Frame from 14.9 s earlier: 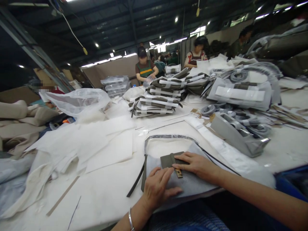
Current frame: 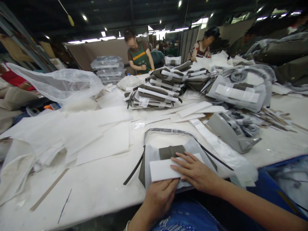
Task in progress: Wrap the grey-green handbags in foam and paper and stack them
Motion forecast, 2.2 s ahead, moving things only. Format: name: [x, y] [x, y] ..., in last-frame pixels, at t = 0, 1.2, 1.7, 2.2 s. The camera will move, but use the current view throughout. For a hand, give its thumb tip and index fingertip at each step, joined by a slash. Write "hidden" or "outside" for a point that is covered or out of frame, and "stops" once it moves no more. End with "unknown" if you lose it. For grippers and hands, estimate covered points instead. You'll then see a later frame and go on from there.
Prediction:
grey-green handbag: [173, 167] hidden hidden [169, 155]
flat white foam strip: [173, 168] hidden hidden [176, 162]
white foam tube: hidden hidden outside [256, 205]
right hand: [182, 178]/[171, 167] [267, 167]/[258, 162] outside outside

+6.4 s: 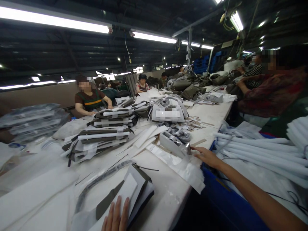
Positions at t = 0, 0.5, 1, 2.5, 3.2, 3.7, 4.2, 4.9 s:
grey-green handbag: hidden [114, 207] [111, 215] [115, 216] [117, 219] [117, 216] [118, 216] [120, 215]
flat white foam strip: hidden [114, 207] [107, 218] [115, 212] [121, 219] [120, 217] [120, 217] [122, 215]
translucent paper strip: hidden [180, 166] [163, 199] [165, 209] [131, 172] [130, 170] [124, 169] [129, 186]
right hand: [194, 155]/[191, 148] [193, 166]/[189, 165] outside [148, 211]/[144, 211] [124, 173]/[127, 168] [125, 170]/[128, 168] [118, 156]/[119, 156] [142, 177]/[132, 183]

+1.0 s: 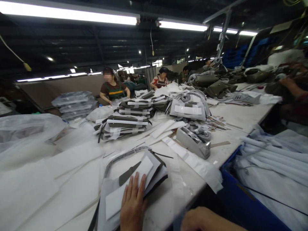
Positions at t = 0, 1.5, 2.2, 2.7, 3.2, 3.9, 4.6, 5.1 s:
grey-green handbag: [132, 185] [135, 187] [137, 189] [137, 187] stops
flat white foam strip: [130, 186] [135, 184] [140, 191] [139, 189] stops
translucent paper strip: [177, 186] [178, 195] [148, 158] [146, 156] [143, 152] [149, 166] [164, 187] [167, 188]
left hand: [139, 194]/[144, 176] [142, 191]/[148, 174] [154, 194]/[155, 182] [153, 195]/[155, 182] [153, 195]/[155, 182] [150, 195]/[155, 181] [149, 198]/[160, 180] [146, 201]/[159, 179]
right hand: outside/[182, 230] [162, 192]/[158, 191] [141, 157]/[144, 153] [142, 154]/[145, 154] [139, 140]/[140, 141] [161, 162]/[152, 164] [175, 194]/[168, 194] [175, 195]/[169, 194]

